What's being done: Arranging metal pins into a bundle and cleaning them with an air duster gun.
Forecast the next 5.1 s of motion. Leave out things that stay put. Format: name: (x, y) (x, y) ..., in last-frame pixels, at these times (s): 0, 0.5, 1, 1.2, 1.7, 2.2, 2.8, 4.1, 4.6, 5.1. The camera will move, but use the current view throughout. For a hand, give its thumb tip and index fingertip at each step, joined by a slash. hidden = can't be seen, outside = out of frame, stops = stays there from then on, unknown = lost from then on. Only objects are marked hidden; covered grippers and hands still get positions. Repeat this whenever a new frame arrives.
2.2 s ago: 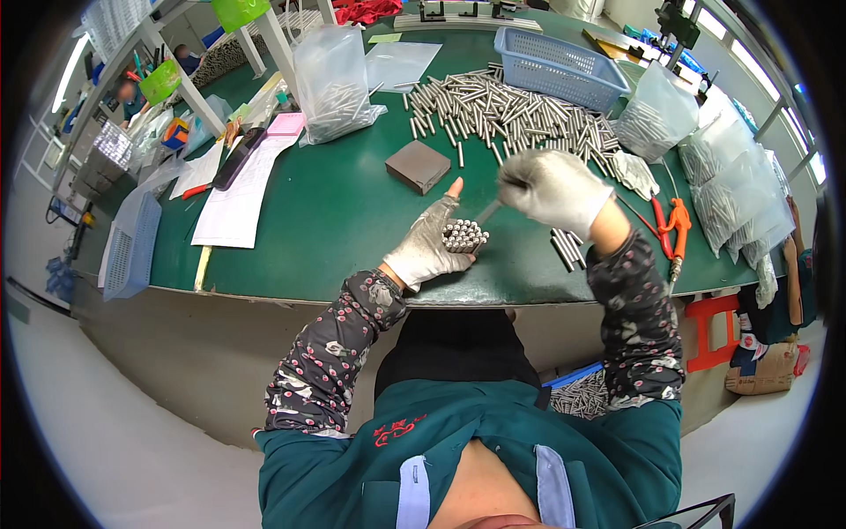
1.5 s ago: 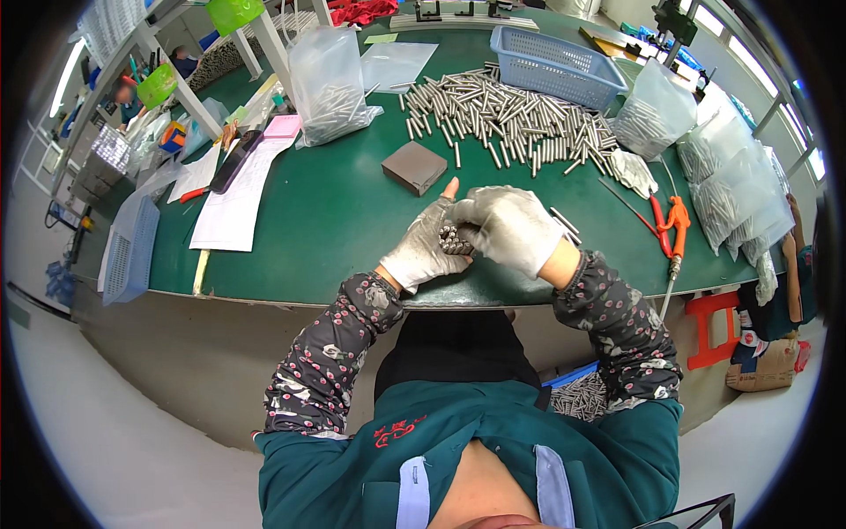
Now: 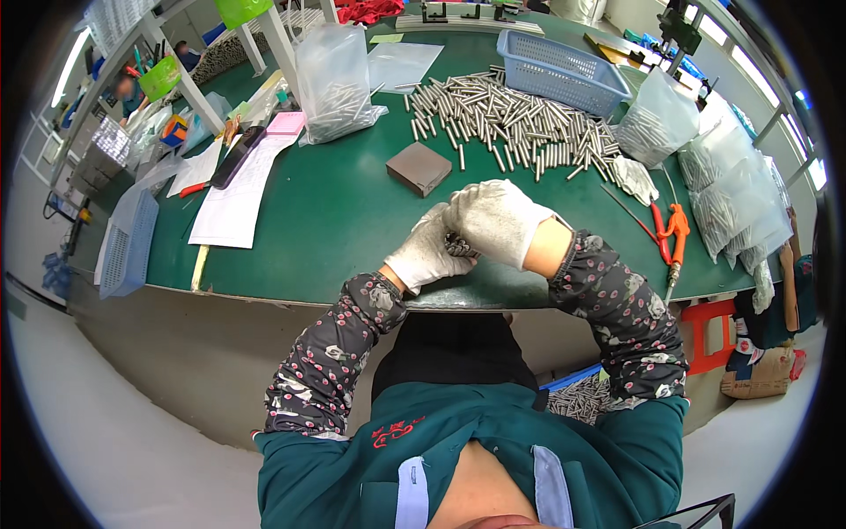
bundle of metal pins: (459, 245) (469, 240) (464, 239) (466, 239) (461, 242) (467, 240) (469, 242) (458, 232) (450, 225) (447, 220)
single metal pin: hidden (467, 229) (549, 265) hidden hidden hidden hidden hidden hidden hidden
single metal pin: hidden hidden hidden hidden hidden (470, 233) (517, 241) hidden hidden hidden
left hand: (475, 263)/(469, 217) (477, 266)/(477, 229) (469, 268)/(469, 229) (476, 266)/(475, 220) (478, 263)/(477, 204) (476, 263)/(473, 224) (477, 271)/(476, 234) (470, 258)/(468, 226) (465, 251)/(462, 218) (463, 247)/(444, 178)
right hand: (473, 228)/(471, 221) (491, 218)/(491, 211) (532, 237)/(526, 226) (482, 256)/(482, 221) (472, 237)/(469, 231) (484, 227)/(484, 220) (531, 219)/(531, 216) (496, 251)/(495, 243) (485, 228)/(477, 214) (464, 230)/(461, 205)

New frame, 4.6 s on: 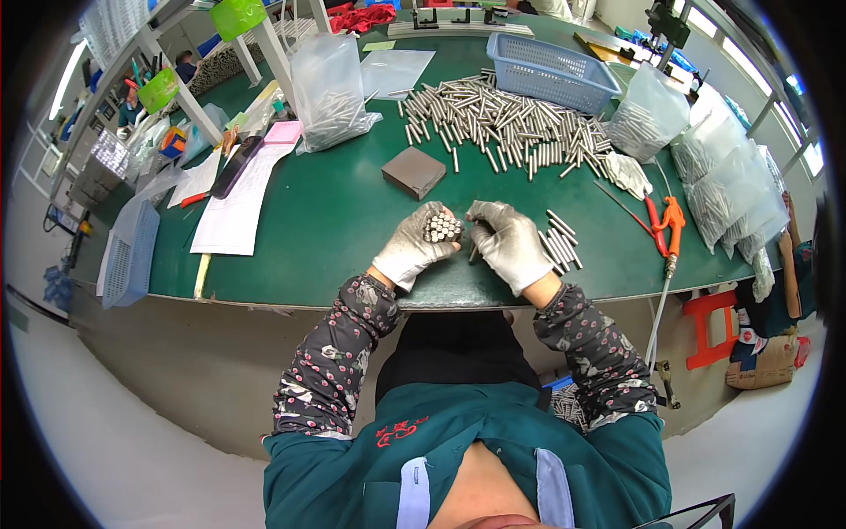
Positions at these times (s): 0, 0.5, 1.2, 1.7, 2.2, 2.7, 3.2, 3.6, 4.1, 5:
bundle of metal pins: (443, 227) (440, 223) (440, 230) (447, 221) (474, 239) (459, 228) (452, 235) stops
left hand: (459, 253)/(454, 220) (457, 249)/(436, 181) (459, 258)/(436, 177) (471, 240)/(461, 183) (485, 257)/(455, 171) (477, 253)/(469, 214) (472, 261)/(465, 221) (461, 258)/(454, 223) stops
right hand: (477, 229)/(469, 216) (457, 232)/(453, 208) (455, 241)/(454, 214) (469, 213)/(437, 213) (481, 214)/(457, 211) (477, 212)/(452, 210) (464, 236)/(465, 220) (469, 242)/(464, 218) (458, 245)/(457, 222) (470, 221)/(467, 207)

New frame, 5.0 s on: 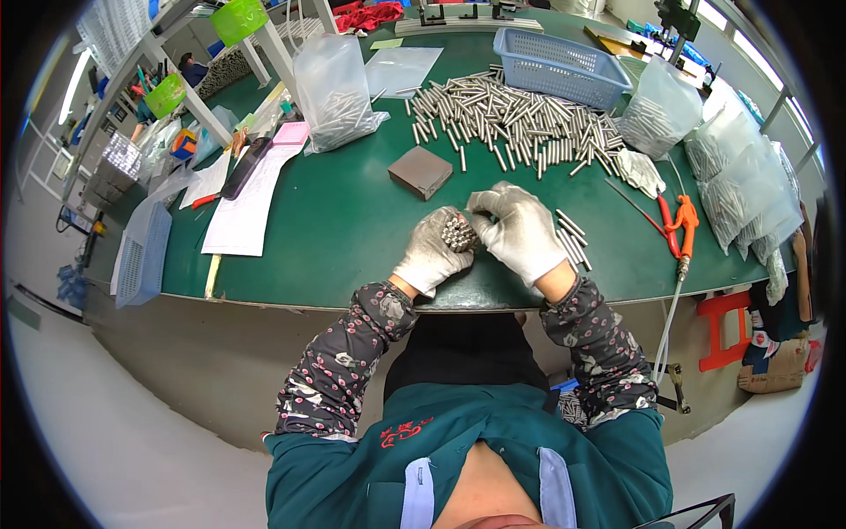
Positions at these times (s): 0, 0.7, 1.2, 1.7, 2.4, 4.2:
single metal pin: hidden hidden (493, 216) (545, 266) hidden hidden
right hand: (477, 221)/(475, 207) (470, 219)/(464, 213) (509, 194)/(509, 187) (533, 236)/(533, 232) (460, 226)/(455, 222) (467, 236)/(475, 227)

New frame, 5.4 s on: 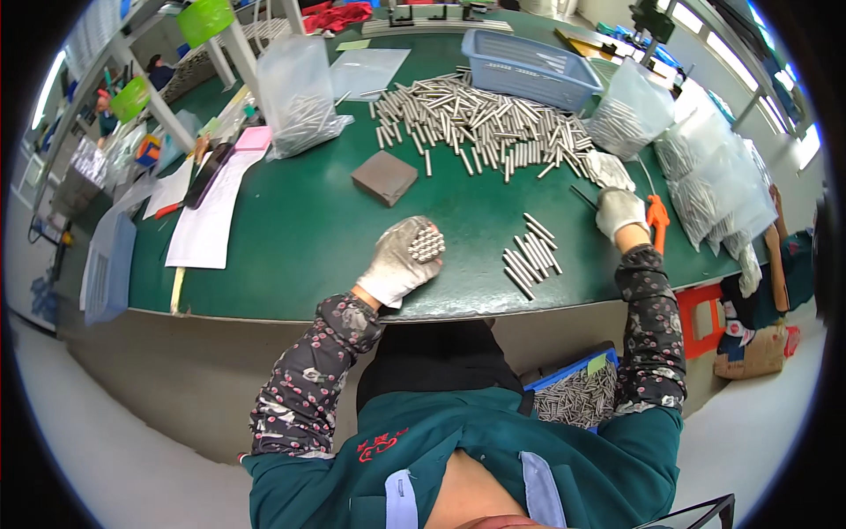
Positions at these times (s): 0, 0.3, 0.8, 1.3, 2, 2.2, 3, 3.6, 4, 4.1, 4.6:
thin metal file with red handle: (592, 204) (557, 201) (473, 210) (440, 237) (452, 214) (465, 207) (470, 217) (459, 237) (472, 220) (463, 223) (476, 225)
right hand: (607, 208)/(606, 206) (554, 199)/(540, 188) (471, 212)/(472, 211) (455, 220)/(457, 215) (460, 213)/(460, 210) (465, 213)/(466, 209) (475, 219)/(476, 218) (471, 229)/(471, 227) (477, 217)/(478, 215) (470, 221)/(470, 219) (481, 223)/(481, 221)

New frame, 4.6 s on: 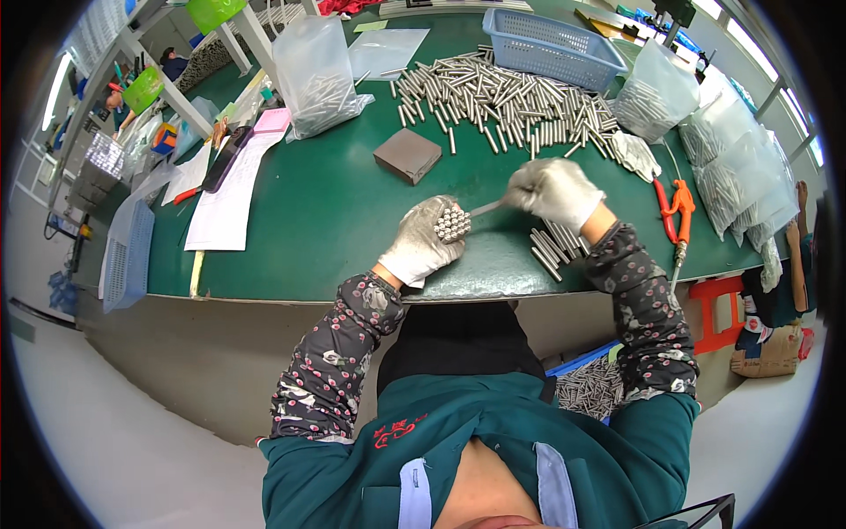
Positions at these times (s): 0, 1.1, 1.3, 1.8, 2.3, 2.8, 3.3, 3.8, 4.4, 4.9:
thin metal file with red handle: (497, 205) (460, 202) (452, 218) (448, 207) (468, 216) (461, 218) (461, 218) (479, 196) (472, 198) (468, 217)
left hand: (457, 244)/(455, 213) (462, 247)/(456, 206) (462, 248)/(454, 203) (464, 251)/(459, 206) (460, 249)/(455, 203) (462, 251)/(459, 204) (461, 249)/(458, 205) (462, 246)/(457, 206) (464, 248)/(460, 209) (461, 251)/(454, 184)
right hand: (503, 202)/(503, 201) (473, 192)/(482, 186) (470, 202)/(478, 195) (467, 211)/(482, 193) (486, 222)/(498, 213) (479, 221)/(487, 215) (481, 216)/(487, 211) (493, 198)/(502, 193) (488, 193)/(492, 190) (481, 206)/(488, 198)

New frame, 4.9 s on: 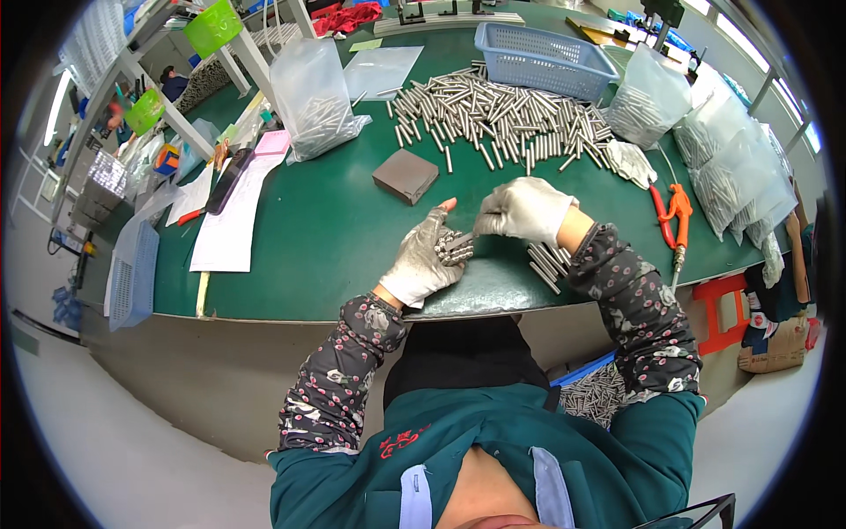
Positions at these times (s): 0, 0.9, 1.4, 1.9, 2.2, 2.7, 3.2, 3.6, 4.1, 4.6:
bundle of metal pins: (453, 249) (462, 244) (462, 243) (461, 242) (460, 241) (457, 240) (459, 239) (454, 240) (434, 235) (434, 236)
brown sanding block: (404, 176) (403, 173) (451, 249) (459, 245) (510, 198) (533, 194) (536, 200) (502, 219) (515, 202) (474, 234)
thin metal file with red handle: (471, 235) (608, 201) stops
left hand: (465, 267)/(457, 201) (467, 260)/(461, 233) (471, 260)/(460, 222) (470, 256)/(455, 214) (468, 257)/(461, 216) (465, 259)/(461, 225) (464, 258)/(461, 227) (464, 261)/(461, 229) (458, 261)/(447, 223) (457, 256)/(447, 212)
right hand: (484, 222)/(491, 214) (406, 194)/(417, 141) (482, 256)/(461, 210) (492, 242)/(472, 209) (514, 224)/(500, 188) (524, 228)/(517, 192) (521, 239)/(512, 195) (514, 242)/(505, 194) (511, 237)/(500, 192) (482, 261)/(470, 215)

